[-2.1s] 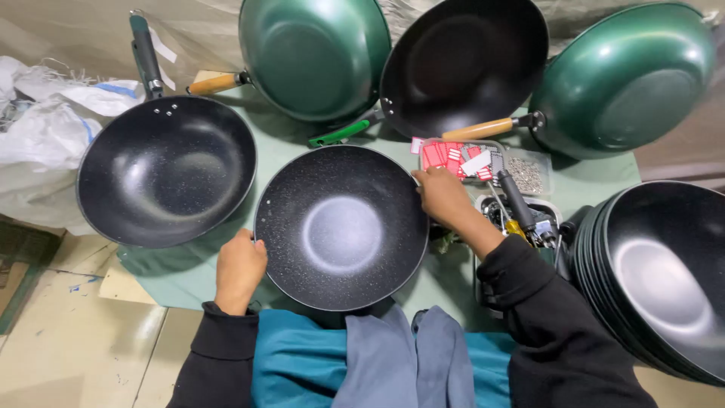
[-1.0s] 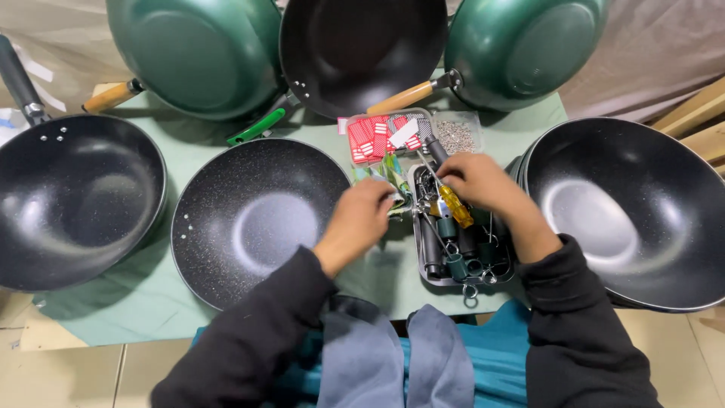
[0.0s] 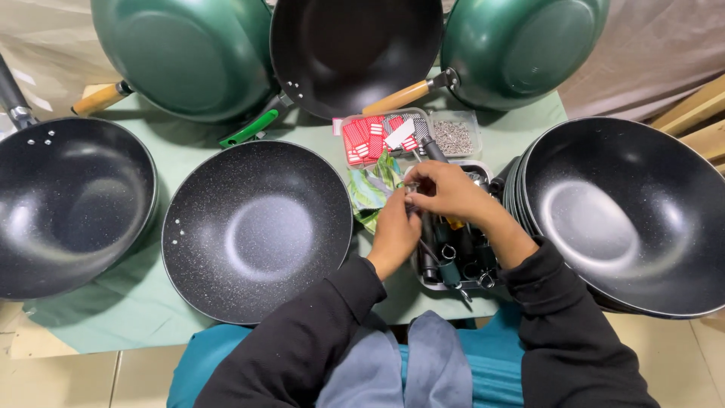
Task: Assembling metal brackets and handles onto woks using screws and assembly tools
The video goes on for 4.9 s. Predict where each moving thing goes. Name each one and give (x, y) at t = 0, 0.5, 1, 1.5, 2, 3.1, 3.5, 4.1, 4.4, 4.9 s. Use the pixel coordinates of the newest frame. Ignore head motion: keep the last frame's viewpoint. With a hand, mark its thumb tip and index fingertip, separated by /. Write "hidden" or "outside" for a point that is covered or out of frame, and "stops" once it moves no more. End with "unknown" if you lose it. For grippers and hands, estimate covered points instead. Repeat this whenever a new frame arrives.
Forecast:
metal handle bracket: (410, 195) (362, 189) (323, 191) (331, 197) (322, 194) (319, 194) (316, 194) (298, 194) (276, 195) (245, 197)
green patterned cloth: (372, 188) (382, 194) (367, 213) (362, 264) stops
small silver screws: hidden hidden hidden hidden hidden hidden hidden (345, 180) (310, 199) (286, 202)
left hand: (414, 208)/(414, 195) (359, 185)/(355, 184) (323, 190)/(320, 185) (327, 193)/(323, 183) (320, 192)/(316, 182) (315, 192)/(311, 184) (313, 192)/(309, 184) (297, 192)/(290, 181) (274, 196)/(267, 183) (258, 192)/(252, 184)
right hand: (407, 201)/(407, 183) (382, 224)/(376, 191) (380, 258)/(372, 248) (378, 224)/(377, 223) (380, 188)/(378, 187) (366, 189)/(372, 188) (370, 189)/(378, 189) (335, 151)/(322, 172) (292, 188)/(296, 190) (262, 192)/(266, 196)

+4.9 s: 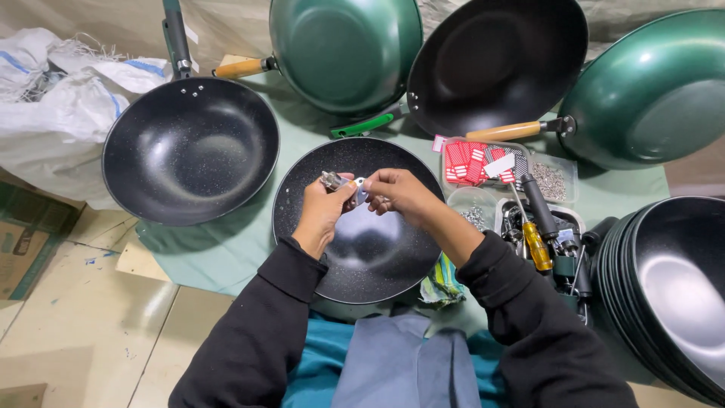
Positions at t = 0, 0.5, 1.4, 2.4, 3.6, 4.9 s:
speckled black wok with green underside: (359, 221) (359, 221) (379, 220) stops
metal handle bracket: (344, 186) (337, 180) (305, 184) (309, 187) (285, 180) (278, 174)
small silver screws: (381, 199) (376, 181) hidden (344, 183) (320, 189) hidden
left hand: (356, 184)/(351, 175) (343, 177)/(331, 166) (297, 183)/(297, 173) (311, 185)/(304, 178) (295, 184)/(293, 170) (284, 177)/(285, 167)
right hand: (363, 186)/(364, 190) (374, 174)/(366, 162) (424, 215)/(417, 217) (349, 170)/(334, 175) (321, 184)/(319, 183) (327, 189)/(323, 189)

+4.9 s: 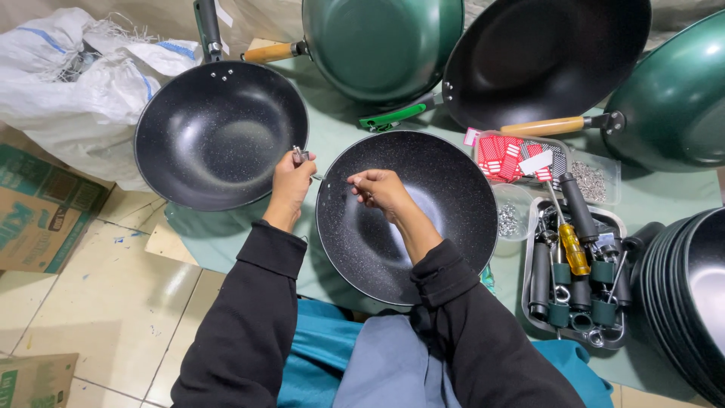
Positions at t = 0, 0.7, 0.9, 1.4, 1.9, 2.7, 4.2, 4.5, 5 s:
metal handle bracket: (306, 163) (314, 165) (315, 165) (314, 161) (322, 161) (322, 167) (327, 168) (327, 167) (297, 162)
left hand: (313, 167)/(313, 157) (313, 166)/(321, 153) (315, 166)/(322, 155) (330, 154)/(322, 165) (350, 171)/(342, 160) (341, 179)/(335, 165) (343, 167)/(340, 165) (346, 170)/(340, 167) (319, 171)/(311, 171)
right hand: (354, 180)/(350, 180) (350, 186)/(349, 179) (351, 185)/(350, 179) (342, 176)/(343, 166) (347, 165)/(344, 169) (348, 167)/(349, 159) (347, 165)/(345, 159) (348, 165)/(347, 159) (356, 183)/(353, 167)

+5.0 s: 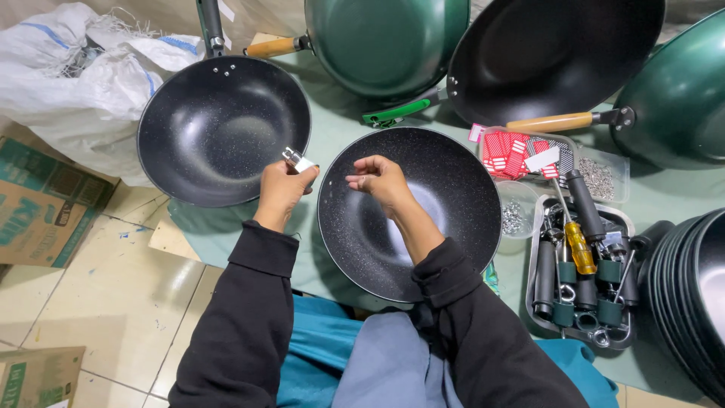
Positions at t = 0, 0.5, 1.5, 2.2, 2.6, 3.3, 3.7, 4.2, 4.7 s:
metal handle bracket: (298, 161) (304, 177) (310, 173) (318, 179) (309, 182) (308, 183) stops
left hand: (321, 170)/(312, 170) (327, 180)/(319, 181) (328, 168)/(326, 172) (330, 176)/(331, 182) (320, 176)/(323, 184) (319, 177)/(320, 186) (322, 177)/(324, 186) (326, 189)/(324, 189) (321, 192)/(320, 190)
right hand: (358, 182)/(355, 165) (347, 179)/(348, 176) (343, 199)/(343, 196) (362, 160)/(355, 145) (350, 160)/(344, 145) (340, 184)/(339, 177) (338, 188)/(340, 183) (333, 193)/(334, 186) (329, 193)/(330, 186)

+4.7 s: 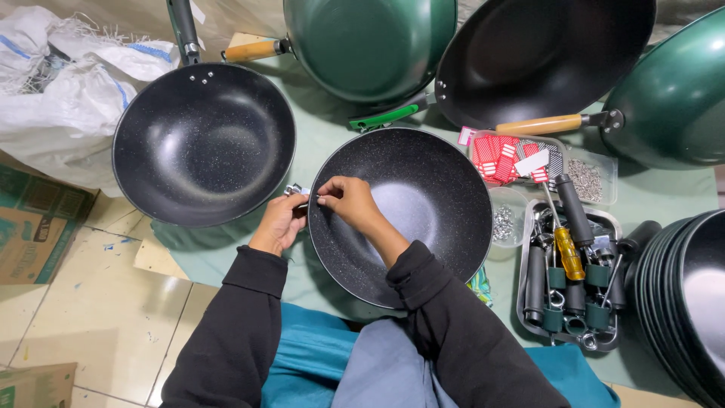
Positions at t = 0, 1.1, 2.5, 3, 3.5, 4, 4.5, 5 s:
left hand: (311, 197)/(309, 195) (306, 200)/(304, 198) (302, 206)/(301, 203) (308, 206)/(304, 204) (306, 223)/(303, 210) (311, 205)/(305, 204) (314, 200)/(308, 193) (316, 201)/(308, 190)
right hand: (319, 199)/(320, 192) (321, 199)/(321, 194) (321, 199)/(304, 175) (322, 195)/(310, 191) stops

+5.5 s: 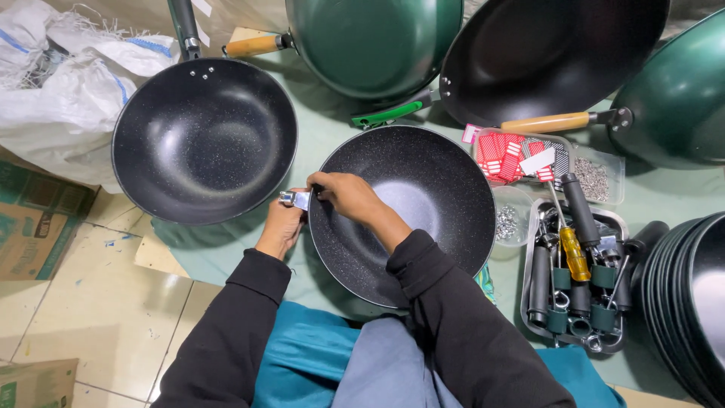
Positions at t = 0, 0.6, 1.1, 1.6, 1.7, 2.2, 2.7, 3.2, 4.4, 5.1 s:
speckled black wok with green underside: (401, 216) (402, 216) (403, 216) (403, 216) (403, 216) (402, 215) (403, 216) (401, 216) (405, 194) (408, 204)
metal handle bracket: (294, 199) (295, 200) (296, 200) (296, 202) (296, 202) (296, 200) (295, 201) (294, 202) (506, 179) (504, 199)
left hand: (319, 199)/(313, 190) (322, 198)/(315, 188) (321, 202)/(314, 189) (319, 201)/(313, 192) (318, 202)/(314, 193) (321, 200)/(315, 188) (322, 199)/(316, 189) (320, 199)/(314, 192) (480, 162)/(479, 160) (488, 176)/(487, 179)
right hand: (317, 194)/(309, 185) (317, 194)/(307, 174) (322, 195)/(324, 191) (314, 204)/(320, 195) (299, 231)/(320, 197) (307, 239)/(321, 194) (307, 239)/(320, 195) (313, 263)/(322, 198) (457, 237)/(461, 186) (495, 209)/(496, 207)

